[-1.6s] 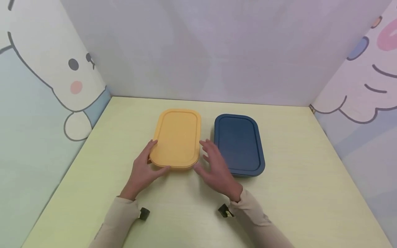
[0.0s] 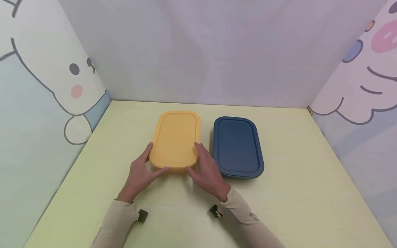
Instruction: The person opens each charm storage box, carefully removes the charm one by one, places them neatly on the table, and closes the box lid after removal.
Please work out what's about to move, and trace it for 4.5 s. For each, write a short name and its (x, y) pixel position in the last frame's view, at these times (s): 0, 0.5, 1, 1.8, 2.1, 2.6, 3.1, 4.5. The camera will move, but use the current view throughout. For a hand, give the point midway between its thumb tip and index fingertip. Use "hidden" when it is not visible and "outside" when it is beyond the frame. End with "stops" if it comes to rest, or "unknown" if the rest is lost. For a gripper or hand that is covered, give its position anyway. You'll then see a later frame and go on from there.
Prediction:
yellow box lid: (176, 138) (176, 137) (173, 134) (166, 129) (168, 130) (167, 149) (161, 154) (120, 153)
left hand: (158, 157) (157, 155) (152, 151) (135, 144) (137, 145) (146, 154) (140, 154) (103, 152)
right hand: (190, 156) (190, 155) (190, 152) (199, 149) (198, 149) (194, 150) (190, 155) (211, 162)

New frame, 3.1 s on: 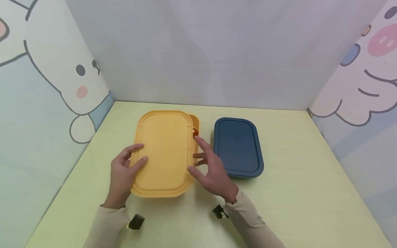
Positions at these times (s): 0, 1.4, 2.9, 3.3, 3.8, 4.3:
yellow box lid: (163, 152) (123, 151) stops
left hand: (143, 152) (107, 151) (105, 148) (110, 141) (135, 142) (157, 149)
right hand: (191, 153) (212, 161) stops

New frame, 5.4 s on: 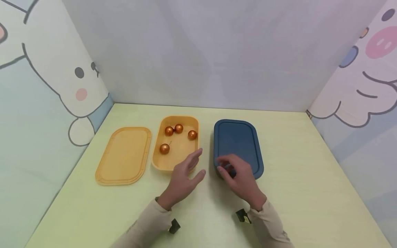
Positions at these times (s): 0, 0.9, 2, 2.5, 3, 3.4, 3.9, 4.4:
dark blue box lid: (238, 148) (237, 149) (237, 147) (238, 144) (243, 138) (244, 130) (240, 141) (238, 153)
left hand: (204, 162) (222, 166) (223, 164) (224, 160) (220, 146) (217, 140) (214, 138) (214, 142)
right hand: (219, 166) (257, 159) (257, 157) (261, 153) (278, 146) (280, 147) (266, 149) (260, 155)

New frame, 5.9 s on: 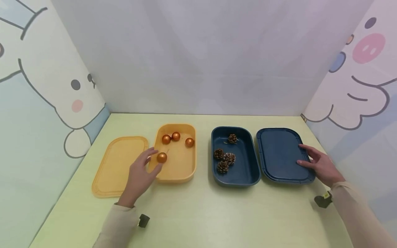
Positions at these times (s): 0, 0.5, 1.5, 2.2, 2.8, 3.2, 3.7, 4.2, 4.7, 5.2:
right hand: (302, 153) (301, 156) (302, 157) (302, 148) (269, 127) (229, 125) (184, 138) (163, 150) (159, 156) (158, 159)

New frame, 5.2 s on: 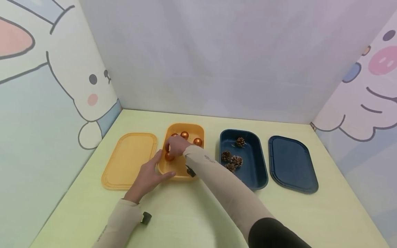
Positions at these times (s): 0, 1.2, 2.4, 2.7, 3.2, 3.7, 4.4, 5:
copper ball ornament: (169, 156) (171, 152) (174, 192) (171, 195) (167, 197) stops
right hand: (167, 156) (169, 154) (172, 197) (168, 200) (165, 201) stops

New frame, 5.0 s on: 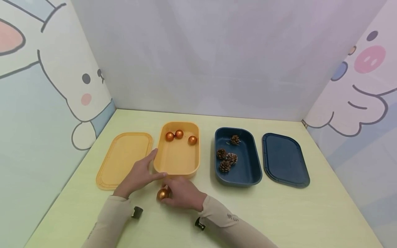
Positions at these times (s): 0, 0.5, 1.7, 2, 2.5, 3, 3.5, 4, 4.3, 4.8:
copper ball ornament: (169, 136) (169, 136) (169, 136) (169, 136) (169, 136) (168, 137) (167, 139) (168, 137) (167, 138) (175, 148)
right hand: (161, 197) (159, 191) (165, 138) (169, 131) (169, 133) (166, 137) (164, 139) (166, 139) (165, 141) (170, 152)

